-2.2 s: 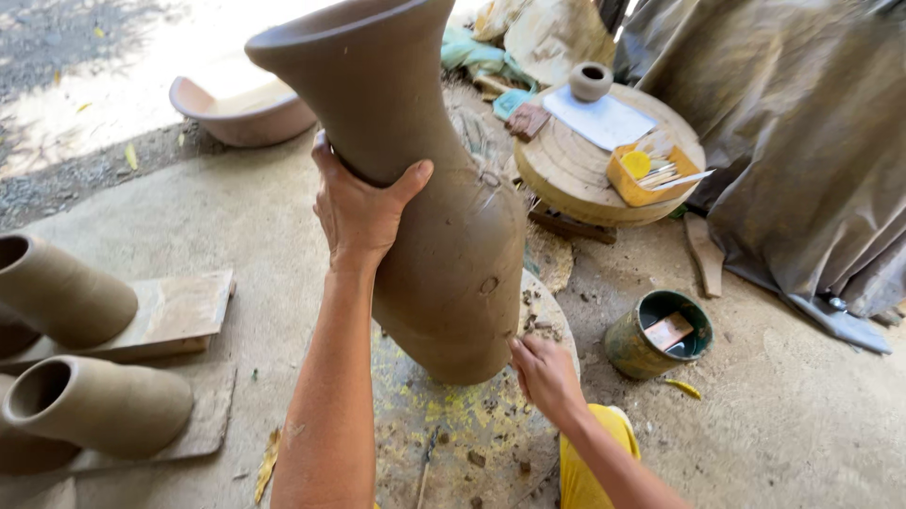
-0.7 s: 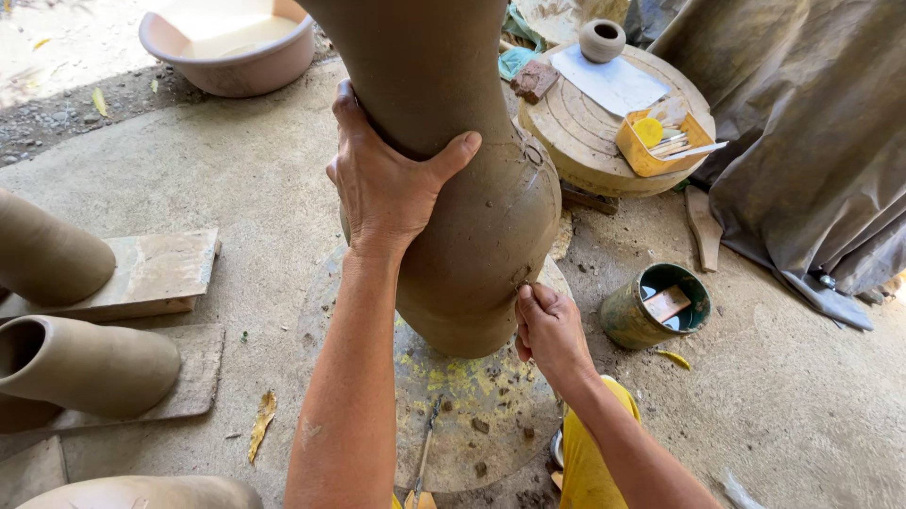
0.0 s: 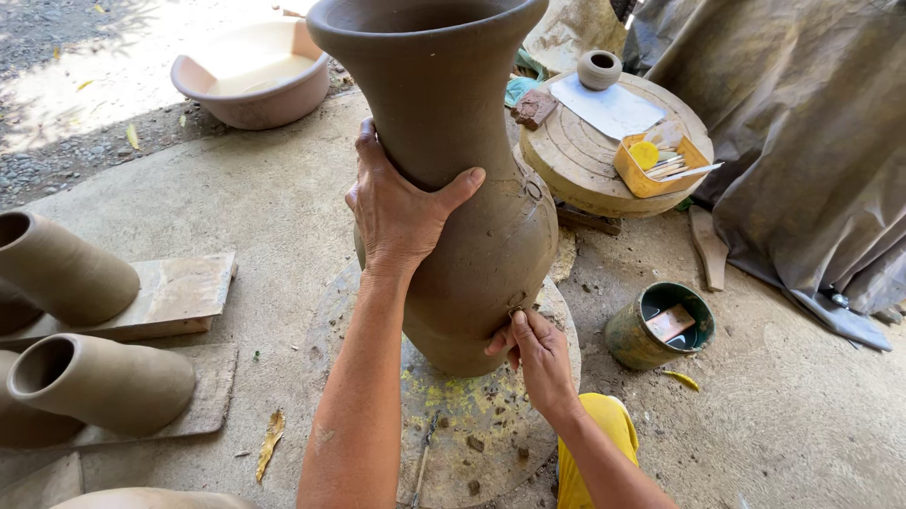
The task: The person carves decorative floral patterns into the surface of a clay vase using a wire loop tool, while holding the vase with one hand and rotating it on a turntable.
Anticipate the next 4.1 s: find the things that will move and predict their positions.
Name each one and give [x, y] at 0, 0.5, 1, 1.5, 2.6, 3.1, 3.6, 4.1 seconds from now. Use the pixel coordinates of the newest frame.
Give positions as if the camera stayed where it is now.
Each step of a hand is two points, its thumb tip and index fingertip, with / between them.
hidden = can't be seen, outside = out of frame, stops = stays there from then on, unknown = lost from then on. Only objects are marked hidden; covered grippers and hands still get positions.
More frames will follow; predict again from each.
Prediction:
tall clay vase: [453, 202] [456, 200] [446, 204] [454, 203] [466, 205] [469, 191] [449, 193] [449, 196]
wooden-handled wire loop tool: hidden hidden [542, 377] [537, 372] hidden hidden [582, 421] [655, 294]
left hand: [483, 177]/[373, 116] [478, 173]/[373, 113] [472, 165]/[372, 120] [477, 175]/[373, 117] [481, 181]/[380, 115] [479, 169]/[378, 104] [452, 150]/[371, 96] [447, 141]/[371, 93]
right hand: [521, 315]/[507, 343] [522, 306]/[523, 341] [540, 334]/[528, 350] [523, 311]/[515, 339] [524, 320]/[519, 347] [521, 336]/[522, 362] [567, 372]/[565, 339] [607, 299]/[585, 275]

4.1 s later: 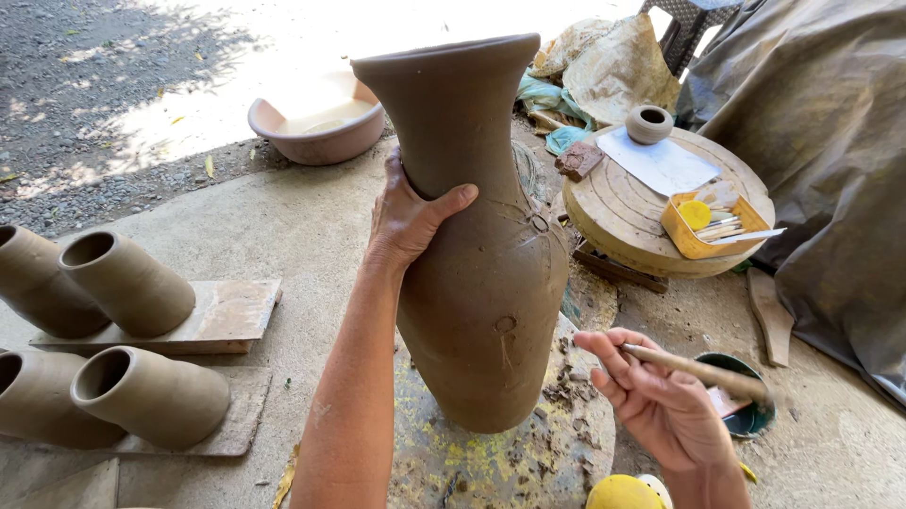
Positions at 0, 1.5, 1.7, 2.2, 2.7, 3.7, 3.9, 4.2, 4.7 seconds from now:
tall clay vase: [477, 247] [477, 244] [478, 241] [489, 233] [481, 241] stops
wooden-handled wire loop tool: [691, 369] [537, 288] [540, 298] [718, 240] [586, 216] [546, 265] [545, 260] [545, 247] [560, 225]
left hand: [478, 196]/[410, 144] [481, 196]/[419, 152] [483, 200]/[421, 156] [496, 219]/[434, 141] [494, 199]/[413, 130] [488, 191]/[419, 147] stops
right hand: [637, 368]/[614, 339] [502, 316]/[519, 305] [508, 318]/[523, 309] [582, 266]/[586, 253] [527, 276]/[527, 264] [511, 297]/[524, 282] [509, 295]/[521, 276] [508, 282]/[520, 265] [503, 244]/[520, 234]

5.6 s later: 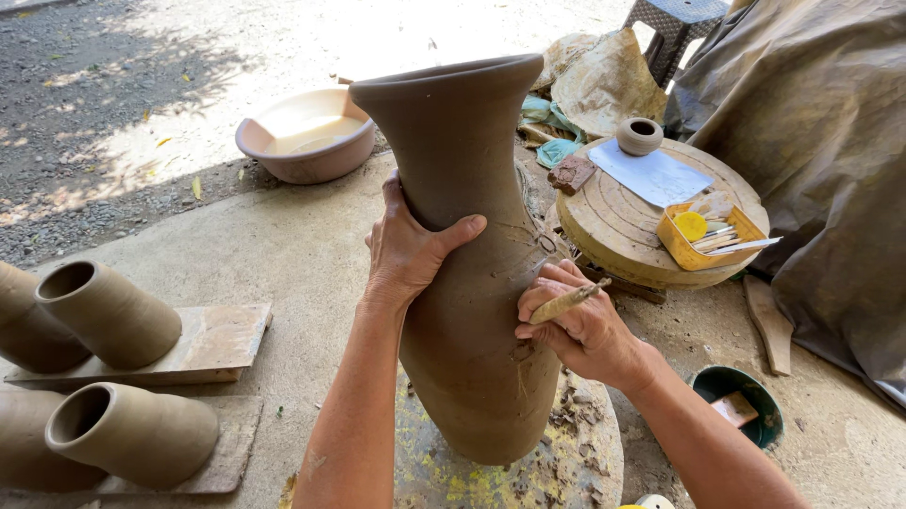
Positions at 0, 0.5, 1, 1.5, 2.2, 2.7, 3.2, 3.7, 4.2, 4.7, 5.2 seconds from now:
wooden-handled wire loop tool: [561, 304] [554, 275] [559, 258] [580, 296] [565, 311] [569, 271] [584, 370] [546, 478] [642, 353] [628, 344] [629, 342]
left hand: [487, 225]/[410, 171] [490, 230]/[414, 177] [489, 232]/[413, 178] [488, 223]/[410, 169] [491, 228]/[412, 172] [496, 236]/[417, 174] [486, 235]/[416, 170] [479, 216]/[401, 164] [475, 216]/[407, 177] stops
right hand: [516, 334]/[529, 325] [511, 313]/[526, 295] [517, 298]/[531, 287] [529, 336]/[542, 325] [521, 350]/[535, 336] [523, 315]/[534, 299] [530, 328]/[520, 324] [502, 409]/[489, 388] [572, 356]/[585, 344] [555, 346]/[571, 332] [553, 343]/[570, 332]

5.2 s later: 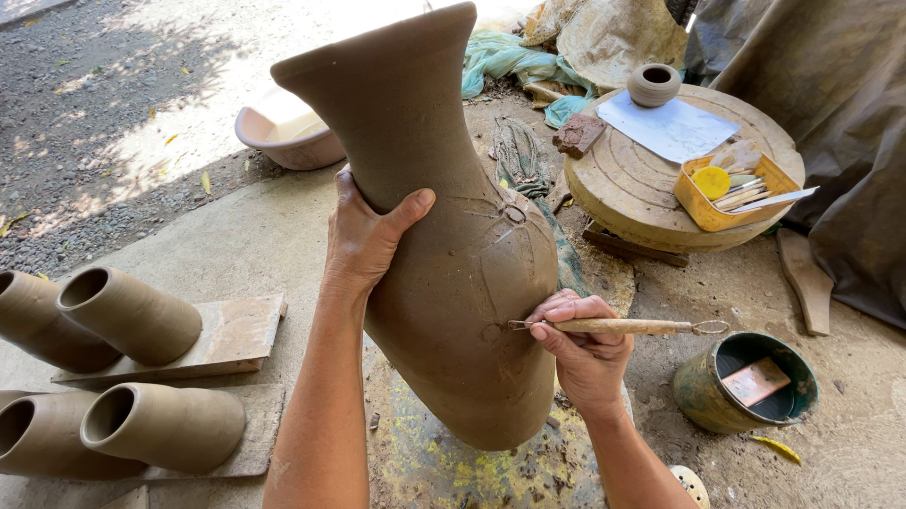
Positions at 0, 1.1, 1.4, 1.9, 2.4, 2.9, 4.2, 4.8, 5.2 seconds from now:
tall clay vase: [442, 245] [443, 242] [441, 242] [445, 247] [442, 245] [447, 238] [454, 257] stops
wooden-handled wire loop tool: [617, 327] [628, 331] [639, 319] [646, 362] [625, 358] [624, 373] [613, 383] [637, 386] [631, 413]
left hand: [434, 197]/[370, 164] [436, 204]/[373, 171] [436, 203]/[372, 164] [434, 207]/[369, 163] [438, 209]/[366, 162] [438, 214]/[381, 159] [461, 197]/[389, 153] [457, 203]/[385, 155] [461, 204]/[378, 152]
right hand: [536, 332]/[552, 319] [539, 325]/[563, 316] [584, 290]/[600, 288] [582, 349]/[583, 335] [537, 352]/[547, 344] [537, 355]/[543, 348] [523, 377]/[529, 367] [550, 355]/[559, 354] [541, 381]/[552, 378]

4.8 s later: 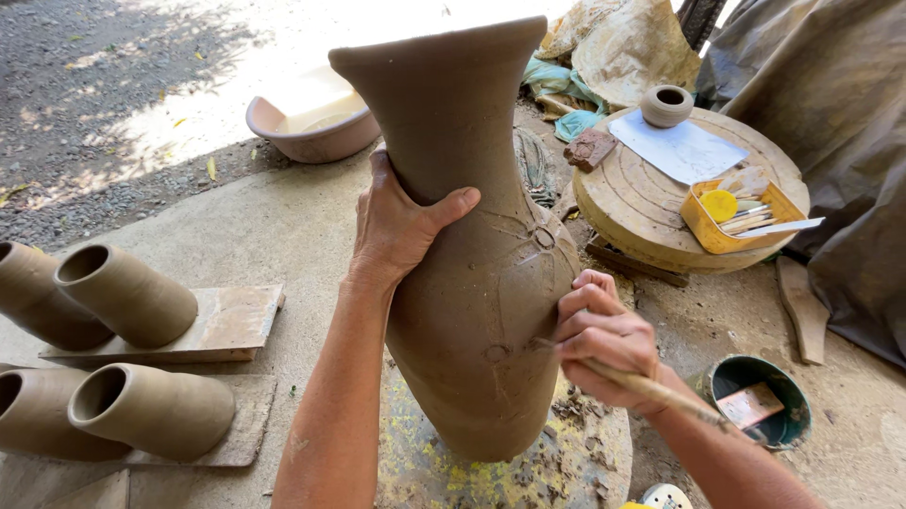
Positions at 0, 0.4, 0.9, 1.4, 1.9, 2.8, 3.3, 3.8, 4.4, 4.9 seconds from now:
tall clay vase: [471, 252] [473, 255] [469, 256] [470, 255] [479, 242] [464, 248] [473, 253] [515, 297] stops
wooden-handled wire loop tool: [644, 387] [637, 413] [622, 424] [639, 412] [666, 416] [706, 421] [654, 471] outside outside [600, 473]
left hand: [479, 199]/[408, 149] [483, 200]/[402, 146] [478, 202]/[404, 158] [477, 205]/[393, 154] [481, 208]/[401, 154] [463, 202]/[371, 146] [517, 272]/[351, 214] [539, 343]/[408, 254] [517, 349]/[416, 248] [529, 345]/[428, 259]
right hand: [559, 353]/[569, 352] [549, 378]/[561, 375] [543, 365]/[550, 368] [549, 377]/[561, 373] [599, 327]/[606, 329] [623, 372]/[626, 370] [615, 413]/[616, 398] outside [585, 485]/[577, 444] [592, 482]/[592, 447]

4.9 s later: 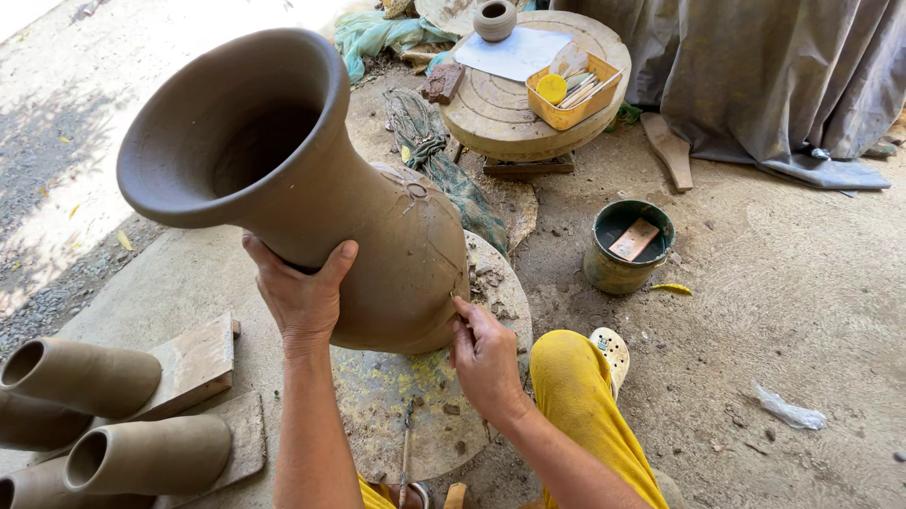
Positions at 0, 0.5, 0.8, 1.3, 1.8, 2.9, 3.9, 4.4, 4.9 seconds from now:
wooden-handled wire loop tool: [462, 314] [486, 308] [484, 306] [480, 313] [479, 308] hidden [554, 313] [531, 374] [551, 333]
left hand: [356, 241]/[268, 214] [366, 234]/[256, 214] [361, 236]/[256, 219] stops
right hand: [455, 321]/[453, 301] [472, 302]/[464, 284] [468, 296]/[460, 278] [462, 299]/[455, 282] [461, 296]/[455, 278] [474, 295]/[464, 283] [486, 284]/[483, 276] [472, 347]/[457, 335] [489, 294]/[484, 290]

